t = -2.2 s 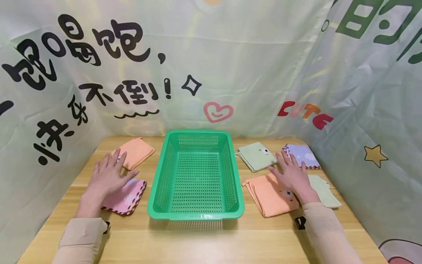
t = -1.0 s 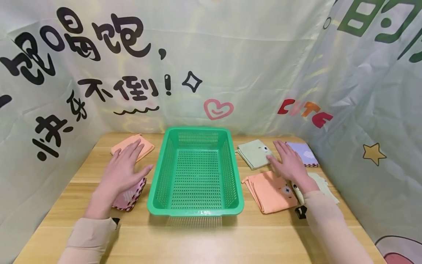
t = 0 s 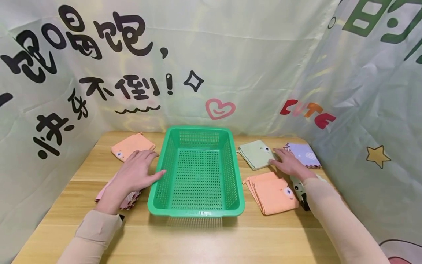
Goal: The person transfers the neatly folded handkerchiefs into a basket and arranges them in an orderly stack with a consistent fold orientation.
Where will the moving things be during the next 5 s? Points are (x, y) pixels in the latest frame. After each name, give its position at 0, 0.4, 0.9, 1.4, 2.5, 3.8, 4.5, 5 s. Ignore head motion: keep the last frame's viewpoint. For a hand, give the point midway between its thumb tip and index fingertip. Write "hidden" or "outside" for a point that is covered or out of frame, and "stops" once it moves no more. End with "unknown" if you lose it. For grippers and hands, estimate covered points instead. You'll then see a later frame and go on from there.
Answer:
light green folded handkerchief: (257, 155) (257, 155) (257, 155) (257, 154) (258, 151) (249, 132) (223, 134) (204, 148)
right hand: (276, 154) (274, 156) (271, 155) (271, 155) (274, 146) (265, 126) (238, 127) (216, 140)

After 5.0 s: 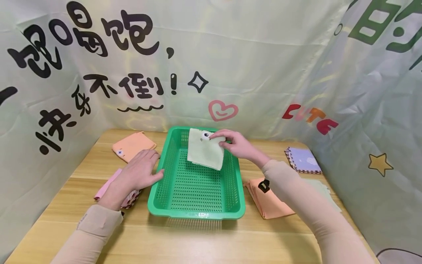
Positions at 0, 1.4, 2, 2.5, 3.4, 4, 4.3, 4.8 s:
light green folded handkerchief: (206, 149) (201, 157) stops
right hand: (218, 141) (211, 149) (212, 150) (213, 145) (235, 140) (263, 151) (273, 162) (280, 182)

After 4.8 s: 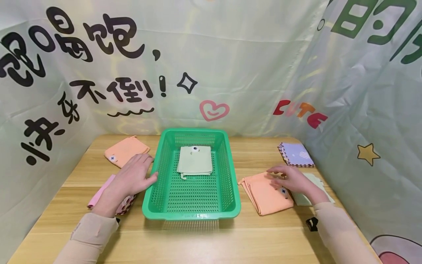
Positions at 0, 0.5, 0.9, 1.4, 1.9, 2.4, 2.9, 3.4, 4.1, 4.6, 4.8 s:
orange folded handkerchief: (266, 193) (266, 193) (265, 192) (266, 191) (266, 191) (264, 191) (264, 189) (265, 186) (262, 165) (251, 149) (244, 146)
right hand: (274, 177) (273, 185) (274, 181) (269, 178) (268, 176) (269, 178) (271, 173) (274, 173) (274, 153) (263, 138) (256, 135)

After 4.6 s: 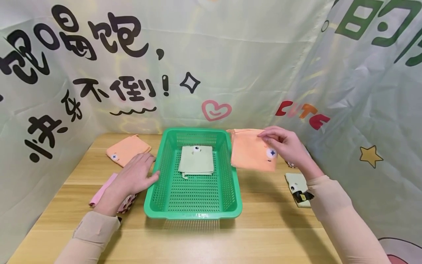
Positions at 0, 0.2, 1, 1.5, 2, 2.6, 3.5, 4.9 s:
orange folded handkerchief: (254, 150) (247, 146) (211, 150) (196, 157) stops
right hand: (266, 139) (258, 135) (220, 139) (205, 146) (202, 148) (204, 153) (205, 148) (272, 147)

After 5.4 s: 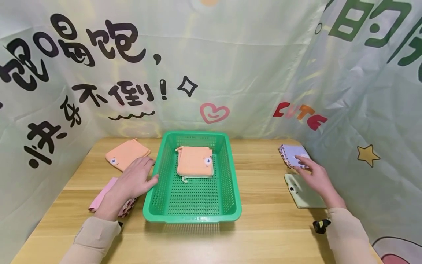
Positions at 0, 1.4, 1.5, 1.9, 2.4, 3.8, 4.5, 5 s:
light green folded handkerchief: (305, 192) (305, 192) (305, 192) (309, 192) (307, 193) (287, 177) (270, 163) (260, 156)
right hand: (300, 162) (312, 182) (312, 182) (312, 182) (310, 181) (295, 166) (281, 153) (271, 145)

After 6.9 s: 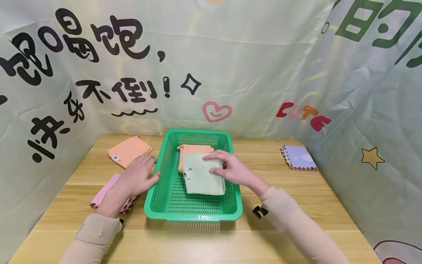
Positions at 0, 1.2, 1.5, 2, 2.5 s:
light green folded handkerchief: (204, 174) (191, 194) stops
right hand: (209, 166) (198, 186) (202, 190) (203, 192) (200, 183)

